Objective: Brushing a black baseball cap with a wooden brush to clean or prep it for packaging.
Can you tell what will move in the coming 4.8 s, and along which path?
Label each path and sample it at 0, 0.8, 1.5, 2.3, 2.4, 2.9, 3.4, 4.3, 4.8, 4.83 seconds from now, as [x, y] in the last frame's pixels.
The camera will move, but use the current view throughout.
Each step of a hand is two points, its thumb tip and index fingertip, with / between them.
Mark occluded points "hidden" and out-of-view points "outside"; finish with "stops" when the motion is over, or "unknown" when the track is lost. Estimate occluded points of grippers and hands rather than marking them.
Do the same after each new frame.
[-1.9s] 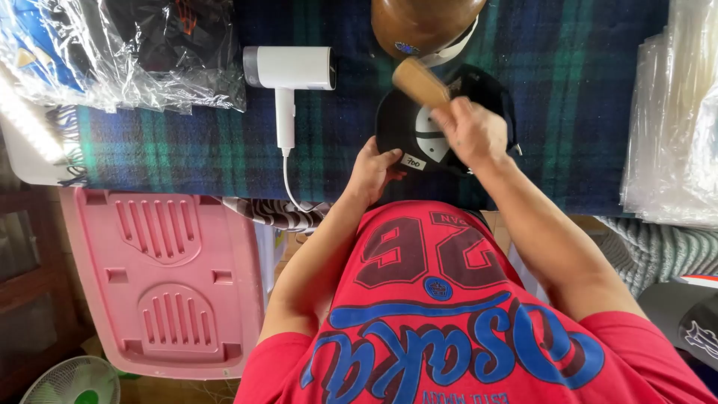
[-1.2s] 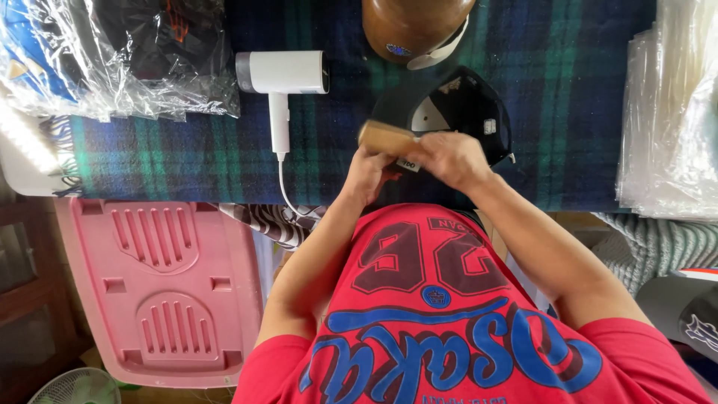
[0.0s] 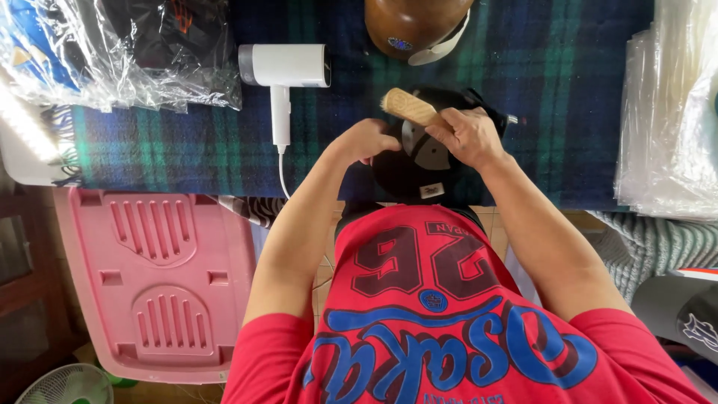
black baseball cap: [429, 144] [391, 101] [394, 99] [392, 100] [392, 95] [395, 101] [397, 94] [411, 111] [429, 104] [431, 107]
wooden brush: [420, 112] [465, 112] [422, 156] [467, 122] [424, 157] [481, 113] [462, 118] [432, 116] [427, 108] [410, 121]
left hand: [402, 147]/[392, 144] [384, 137]/[372, 131] [387, 129]/[374, 128] [385, 128]/[374, 129] [394, 124]/[380, 122] [383, 130]/[374, 129] [388, 154]/[376, 141] [393, 150]/[381, 141] [394, 146]/[387, 142] [394, 147]/[387, 144]
right hand: [427, 127]/[444, 120] [465, 136]/[477, 139] [430, 173]/[444, 176] [470, 146]/[482, 149] [435, 173]/[452, 175] [482, 136]/[496, 138] [472, 152]/[480, 134] [440, 137]/[443, 119] [435, 136]/[435, 122] [428, 138]/[429, 125]

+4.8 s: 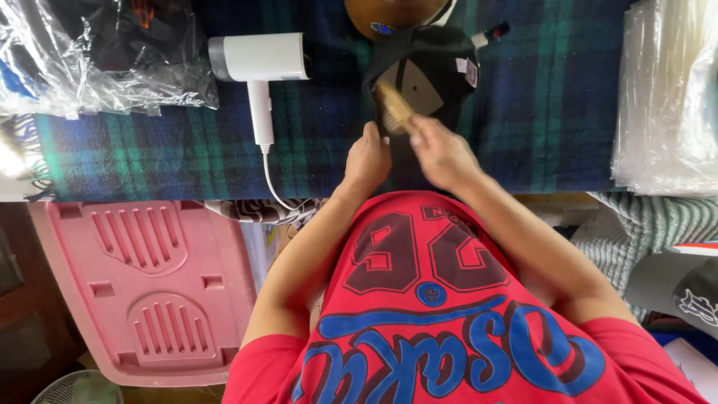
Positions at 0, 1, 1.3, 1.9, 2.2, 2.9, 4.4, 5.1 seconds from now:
wooden brush: [399, 110] [440, 95] [443, 110] [399, 104] [473, 56] [412, 110] [425, 92] [447, 90]
left hand: [384, 137]/[376, 134] [384, 138]/[375, 135] [384, 139]/[376, 137] [387, 134]/[379, 133] [375, 142]/[366, 145] [380, 144]/[377, 145] [383, 140]/[378, 141] [380, 133]/[374, 127]
right hand: [420, 128]/[420, 114] [451, 122]/[449, 101] [458, 131]/[460, 125] [416, 122]/[415, 113] [488, 73]/[487, 63] [426, 130]/[430, 128] [438, 115]/[446, 109] [452, 113]/[461, 107]

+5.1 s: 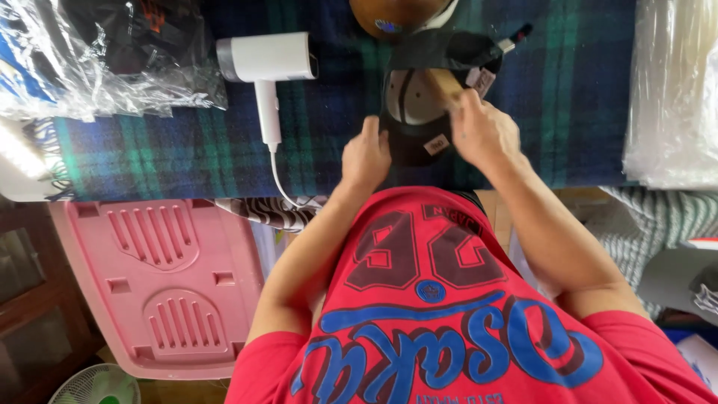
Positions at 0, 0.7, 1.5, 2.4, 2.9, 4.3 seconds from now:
black baseball cap: [429, 95] [403, 102] [402, 83] [402, 86] stops
wooden brush: [450, 90] [453, 99] [448, 86] [433, 91] [392, 121] [444, 80]
left hand: [384, 133]/[379, 127] [357, 89]/[348, 72] [348, 115]/[344, 110] [351, 116]/[337, 109] [355, 122]/[343, 114] [357, 126]/[343, 117]
right hand: [456, 112]/[465, 106] [465, 121]/[468, 109] [452, 115]/[463, 114] [439, 119]/[452, 122] [402, 149]/[419, 137] [449, 112]/[462, 112]

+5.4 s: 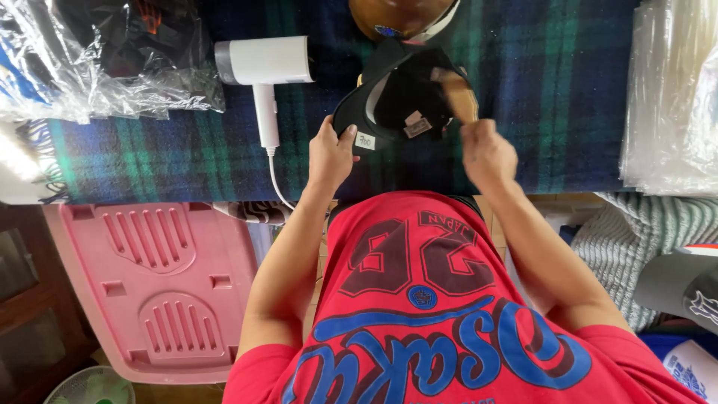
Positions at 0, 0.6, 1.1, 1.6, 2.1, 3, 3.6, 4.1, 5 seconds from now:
black baseball cap: [402, 94] [402, 97] [408, 103] [423, 78] [435, 74] [443, 79] [448, 81] [449, 82] [453, 69]
wooden brush: [461, 102] [424, 103] [472, 116] [474, 136] [429, 104] [414, 127] [440, 127] [452, 103] [401, 142]
left hand: [351, 127]/[339, 119] [351, 133]/[342, 125] [352, 129]/[333, 115] [422, 52]/[410, 33] [419, 53]/[425, 45] [431, 46]/[437, 29] [439, 54]/[448, 30] [440, 54]/[448, 31] [440, 37]/[449, 12]
right hand: [462, 129]/[476, 138] [439, 128]/[447, 128] [483, 136]/[492, 141] [486, 163]/[501, 178] [436, 126]/[445, 116] [426, 148]/[434, 141] [450, 153]/[458, 146] [459, 125]/[465, 123] [420, 158]/[430, 154]

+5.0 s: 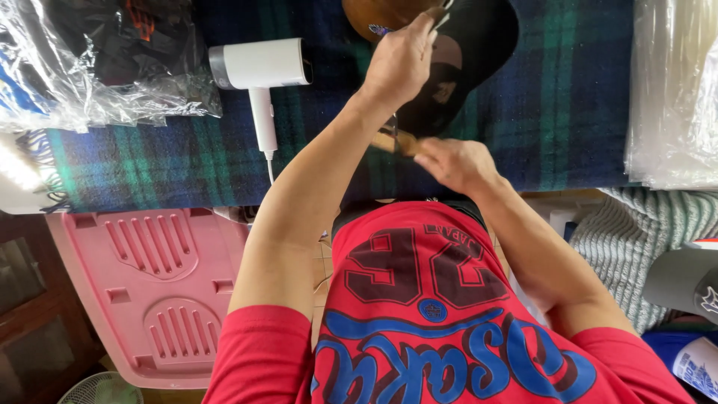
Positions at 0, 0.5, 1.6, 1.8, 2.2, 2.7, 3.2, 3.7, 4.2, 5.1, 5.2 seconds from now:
black baseball cap: [449, 67] [441, 74] [438, 71] [441, 80] [438, 73] [434, 78] [437, 70] [446, 70] stops
wooden brush: [398, 143] [441, 147] [448, 109] [418, 170] [473, 125] [404, 145] [426, 117] [419, 147] [435, 107] [420, 122] [452, 85]
left hand: [434, 35]/[442, 9] [422, 42]/[432, 9] [426, 39]/[435, 16] [429, 44]/[436, 21] [420, 54]/[429, 29] [408, 47]/[413, 22] [418, 48]/[427, 24] [431, 45]/[442, 23] [451, 32]/[467, 16] [434, 36]/[453, 5] [438, 28]/[450, 15]
right hand: [418, 159]/[428, 155] [464, 160]/[466, 146] [457, 137]/[465, 131] [443, 181]/[446, 167] [496, 154]/[506, 132] [422, 165]/[426, 154] [433, 140]/[440, 138] [438, 168]/[441, 148] [450, 127]/[445, 100] [439, 142]/[437, 123] [459, 110]/[465, 84]

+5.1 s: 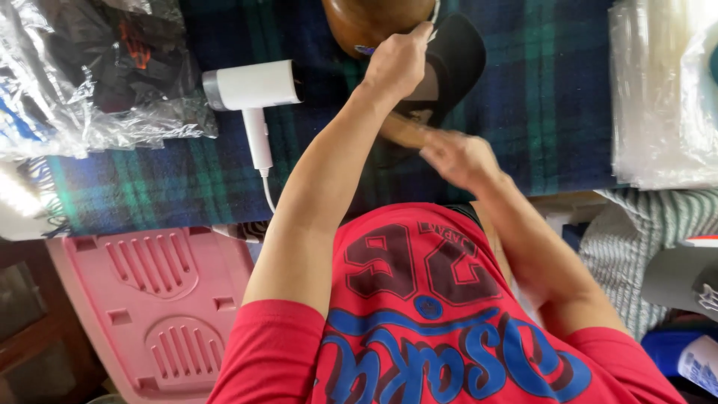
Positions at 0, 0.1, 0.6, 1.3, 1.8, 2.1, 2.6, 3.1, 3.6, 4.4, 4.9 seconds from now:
wooden brush: [406, 134] [435, 97] [402, 139] [393, 147] [404, 157] [380, 174] [416, 173] [404, 150] [411, 126] [425, 105] [405, 162]
left hand: [413, 52]/[429, 22] [416, 44]/[427, 32] [412, 52]/[424, 31] [404, 59]/[406, 38] [403, 68]/[400, 42] [394, 62]/[394, 38] [402, 64]/[405, 35] [407, 62]/[411, 34] [403, 64]/[404, 34] [400, 68]/[403, 45] [408, 69]/[413, 37]
right hand: [426, 151]/[423, 134] [443, 120]/[447, 95] [430, 149]/[421, 133] [410, 165]/[405, 142] [428, 173]/[421, 153] [406, 186]/[395, 167] [440, 187]/[428, 167] [425, 171]/[419, 151] [422, 147]/[423, 124] [440, 135]/[437, 112] [432, 182]/[424, 160]

